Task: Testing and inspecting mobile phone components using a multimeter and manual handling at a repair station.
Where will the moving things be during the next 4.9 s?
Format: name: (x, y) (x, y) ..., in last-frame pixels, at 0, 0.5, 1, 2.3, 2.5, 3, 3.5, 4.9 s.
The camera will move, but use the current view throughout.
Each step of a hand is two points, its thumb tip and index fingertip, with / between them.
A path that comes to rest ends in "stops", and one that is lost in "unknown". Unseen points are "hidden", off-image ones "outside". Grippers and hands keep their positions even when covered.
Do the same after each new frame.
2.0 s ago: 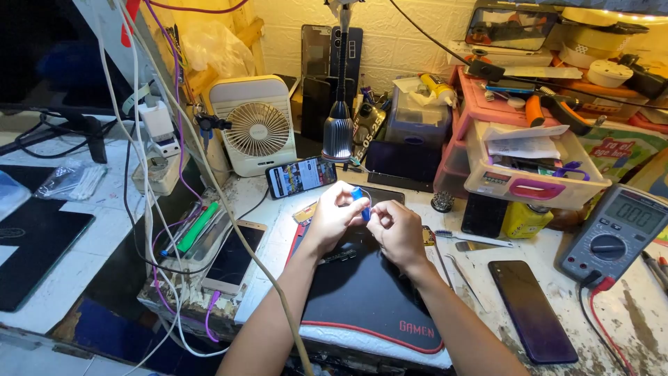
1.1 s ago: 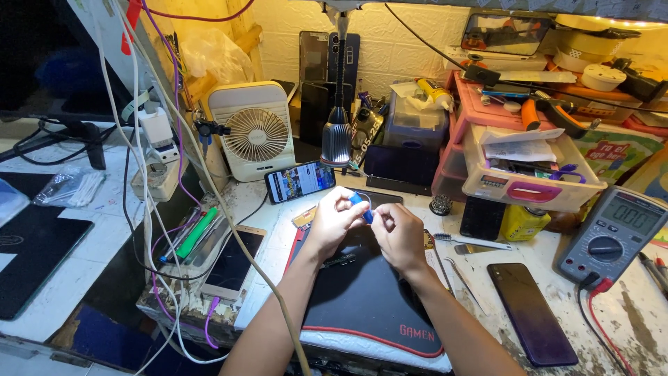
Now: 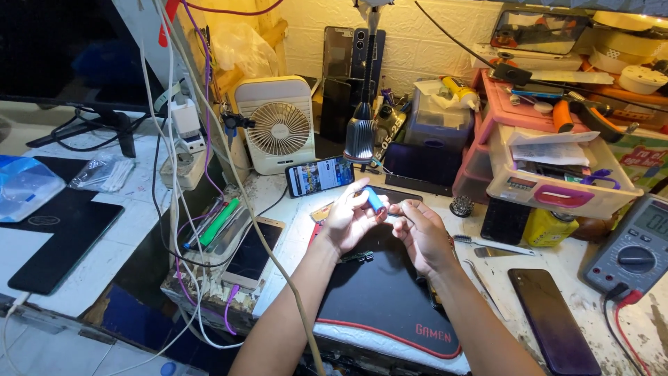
blue cylindrical battery with wires: (375, 202) (373, 207) (366, 209) (355, 192) (354, 193) (362, 196) (364, 191) (366, 199)
left hand: (365, 192)/(367, 179) (367, 196)/(373, 187) (365, 196)/(376, 194) (355, 182)/(362, 183) (354, 181)/(361, 182) (356, 179)/(357, 177) (381, 193)/(365, 185) (374, 200)/(368, 189)

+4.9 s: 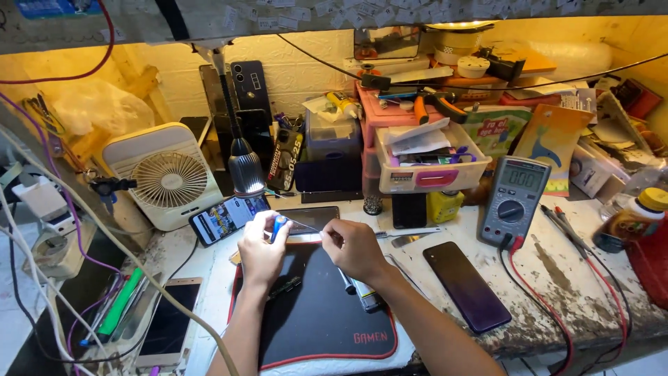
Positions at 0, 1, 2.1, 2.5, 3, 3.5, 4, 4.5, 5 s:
blue cylindrical battery with wires: (278, 227) (272, 228) (278, 232) (275, 226) (296, 236) (296, 242) (299, 237) (293, 235) (290, 231)
left hand: (288, 224)/(279, 216) (284, 224)/(273, 215) (291, 227)/(281, 218) (284, 224)/(274, 218) (291, 221)/(282, 233) (292, 221)/(287, 232) (301, 232)/(302, 219) (299, 228)/(294, 216) (305, 237)/(298, 213)
right hand: (325, 235)/(323, 241) (313, 244)/(314, 256) (323, 248)/(330, 267) (325, 241)/(324, 256) (312, 249)/(304, 232) (312, 240)/(310, 242) (313, 234)/(314, 240) (311, 242)/(307, 238) (313, 240)/(309, 239)

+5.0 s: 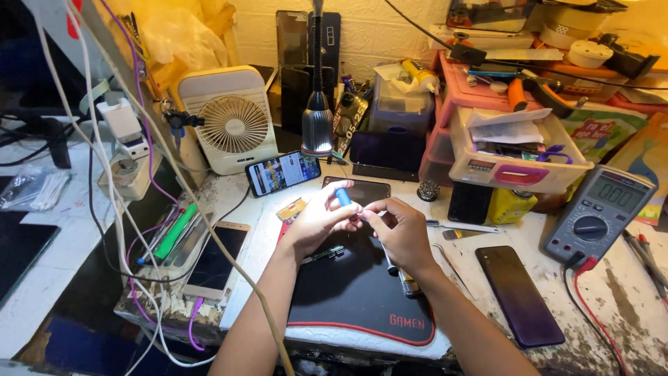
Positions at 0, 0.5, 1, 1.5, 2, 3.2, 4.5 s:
folded white paper sheets: (506, 126) (506, 126) (506, 126) (506, 126) (506, 126) (477, 124) (484, 107)
left hand: (359, 208)/(354, 182) (358, 210)/(349, 184) (353, 199)/(341, 176) (357, 199)/(350, 180) (348, 194)/(342, 179) stops
right hand: (367, 213)/(364, 212) (369, 210)/(363, 215) (368, 215)/(364, 213) (358, 223)/(364, 214) (409, 213)/(390, 201) (504, 135)/(491, 123) (501, 117)/(502, 113)

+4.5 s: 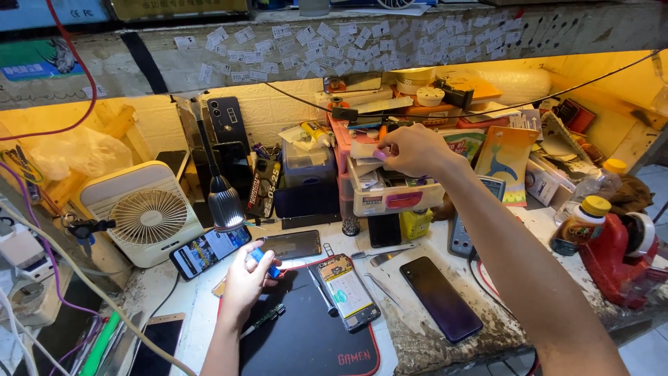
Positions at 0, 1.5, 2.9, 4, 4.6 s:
blue cylindrical battery with wires: (264, 262) (261, 261) (269, 256) (266, 256) (255, 249)
pink cylindrical battery: (380, 155) (362, 162) (308, 246) (319, 240) (324, 244)
folded white paper sheets: (365, 150) hidden (385, 158) stops
right hand: (376, 157)/(379, 153) (352, 171)/(352, 152) (306, 254)/(304, 239) (325, 232)/(314, 229) (324, 231)/(324, 232)

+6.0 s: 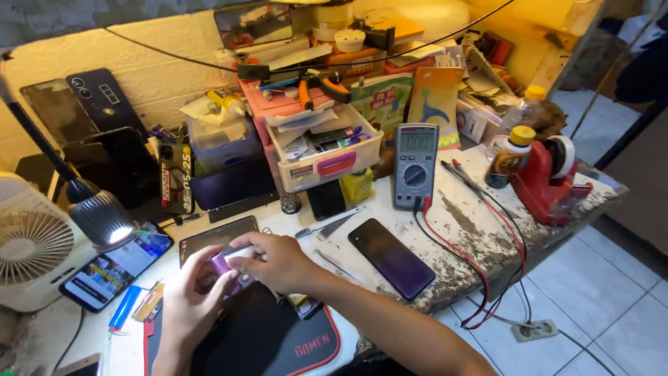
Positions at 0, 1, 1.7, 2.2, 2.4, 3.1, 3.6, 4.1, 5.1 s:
pink cylindrical battery: (224, 270) (209, 257) (218, 260) (225, 262) (227, 264) (231, 268) (235, 275) (243, 288) (248, 286)
red multimeter probe: (467, 178) hidden (282, 273) (254, 293) (249, 287) (247, 297) (253, 319) (257, 343) (263, 340)
black multimeter probe: (457, 175) (476, 167) (284, 277) (282, 290) (271, 284) (270, 289) (276, 231) (276, 255) (274, 256)
left hand: (234, 275)/(223, 248) (217, 261)/(215, 254) (222, 280)/(239, 259) (227, 288)/(240, 251) (229, 294)/(244, 255) (236, 291)/(247, 260) (233, 304)/(248, 279) (235, 320)/(255, 297) (239, 313)/(257, 294)
right hand: (229, 262)/(230, 247) (487, 194)/(491, 182) (288, 285)/(288, 288) (266, 309)/(262, 292) (256, 299)/(263, 302) (244, 302)/(245, 319) (273, 244)/(269, 227) (280, 269)/(251, 265) (280, 270)/(255, 264)

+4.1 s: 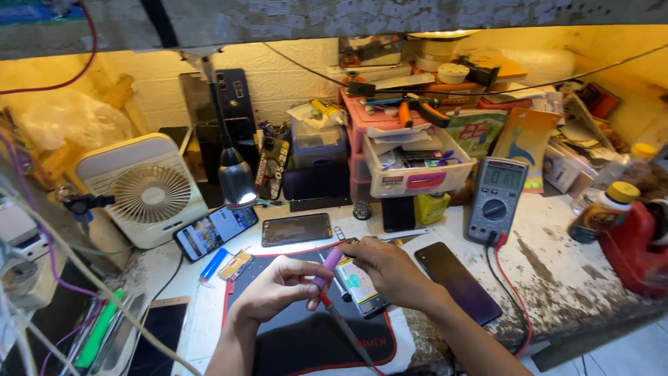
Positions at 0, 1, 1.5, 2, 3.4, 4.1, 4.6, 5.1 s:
pink cylindrical battery: (328, 267) (329, 267) (316, 254) (315, 256) (310, 242) (309, 244) (305, 241) (291, 229)
red multimeter probe: (336, 315) (335, 316) (326, 303) (326, 302) (546, 203) (534, 199) stops
black multimeter probe: (355, 249) (352, 249) (341, 239) (341, 237) (536, 211) (523, 208) stops
left hand: (318, 291)/(335, 279) (319, 288)/(334, 277) (308, 274)/(322, 265) (309, 274)/(322, 266) (309, 259)/(317, 256) (308, 254)/(317, 253) (300, 247)/(300, 219) (288, 235)/(296, 228)
right hand: (357, 261)/(333, 251) (358, 261)/(337, 250) (340, 247)/(321, 242) (339, 250)/(322, 240) (545, 231)/(556, 206) (533, 218)/(532, 192) unknown

